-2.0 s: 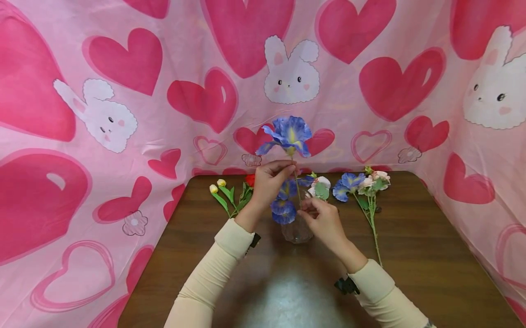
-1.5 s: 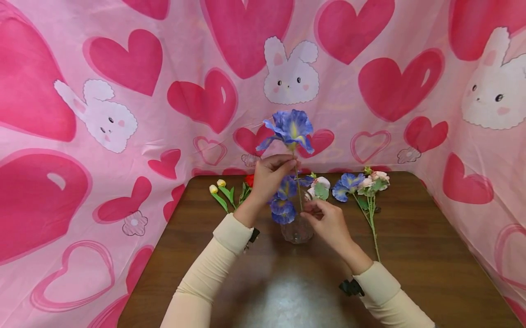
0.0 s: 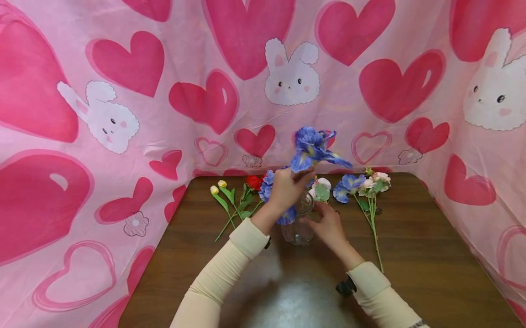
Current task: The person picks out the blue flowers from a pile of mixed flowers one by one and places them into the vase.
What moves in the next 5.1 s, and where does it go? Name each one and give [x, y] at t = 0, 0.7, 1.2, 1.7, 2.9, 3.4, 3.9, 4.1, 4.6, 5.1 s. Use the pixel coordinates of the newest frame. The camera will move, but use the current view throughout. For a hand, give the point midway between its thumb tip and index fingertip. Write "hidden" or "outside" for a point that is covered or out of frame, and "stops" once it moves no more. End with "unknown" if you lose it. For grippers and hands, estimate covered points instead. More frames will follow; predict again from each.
blue iris flower: [312, 149] [322, 160] [322, 168] [316, 171] [312, 176] stops
left hand: [315, 173] [319, 183] [315, 192] [309, 195] [307, 200] [307, 199] [305, 198] [304, 198] [303, 187] [278, 169]

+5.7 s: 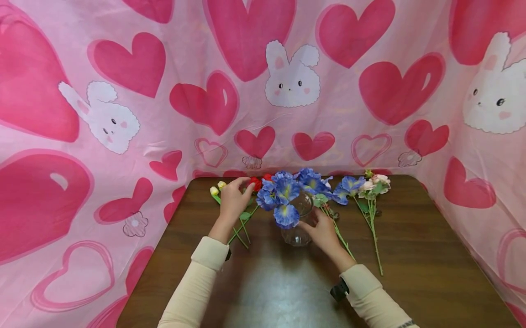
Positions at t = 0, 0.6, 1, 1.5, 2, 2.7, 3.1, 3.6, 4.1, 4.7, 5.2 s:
left hand: [252, 182] [256, 209] [272, 224] [289, 225] [295, 222] stops
right hand: [303, 216] [303, 216] [303, 216] [303, 215] [304, 216] [302, 216] [303, 216] [303, 216] [322, 212] [362, 215] [379, 231]

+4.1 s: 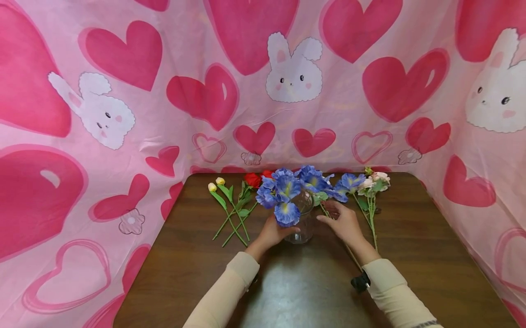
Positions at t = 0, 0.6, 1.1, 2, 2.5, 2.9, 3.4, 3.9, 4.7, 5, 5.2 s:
right hand: [322, 211] [363, 213] [379, 230] [382, 235] [395, 235] [394, 235] [387, 226] [374, 229] stops

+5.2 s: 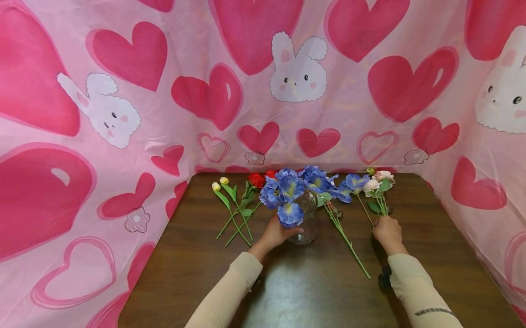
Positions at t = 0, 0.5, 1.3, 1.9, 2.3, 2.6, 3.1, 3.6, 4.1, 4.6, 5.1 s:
blue iris flower: [353, 185] [354, 184] [355, 179] [356, 168] [359, 161] [361, 155] [362, 147] [362, 134] [361, 127] [356, 122] [343, 123]
left hand: [298, 219] [298, 219] [297, 218] [298, 218] [298, 218] [298, 218] [297, 217] [297, 219] [279, 213] [259, 199] [266, 172]
right hand: [379, 234] [379, 233] [376, 230] [376, 223] [374, 216] [374, 211] [372, 205] [368, 198] [366, 195] [363, 192] [351, 194]

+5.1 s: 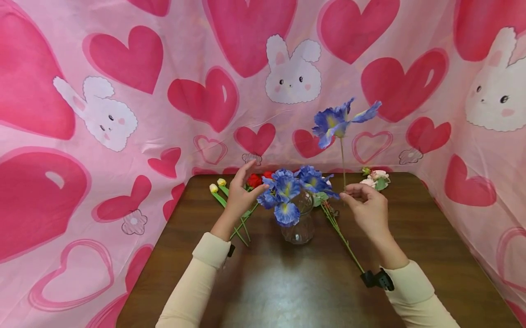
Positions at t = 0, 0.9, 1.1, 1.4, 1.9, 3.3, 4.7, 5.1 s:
blue iris flower: [337, 123] [312, 129] [307, 132] [303, 135] [301, 136] [292, 116] [312, 179] [317, 186]
left hand: [262, 173] [307, 164] [308, 162] [307, 162] [305, 163] [298, 143] [307, 191] [312, 195]
right hand: [346, 193] [316, 202] [313, 205] [310, 206] [310, 207] [315, 219] [303, 217] [303, 212]

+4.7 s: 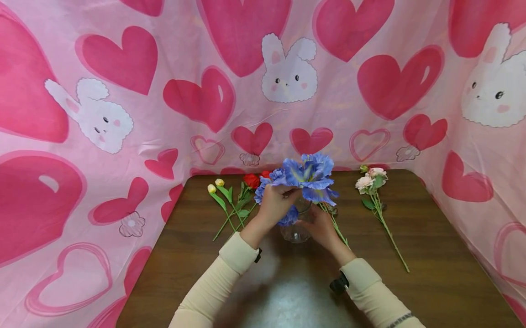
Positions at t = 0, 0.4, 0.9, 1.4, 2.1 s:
blue iris flower: [309, 178] [314, 185] [322, 191] [322, 195] [318, 198]
left hand: [304, 190] [310, 194] [311, 204] [311, 207] [308, 203]

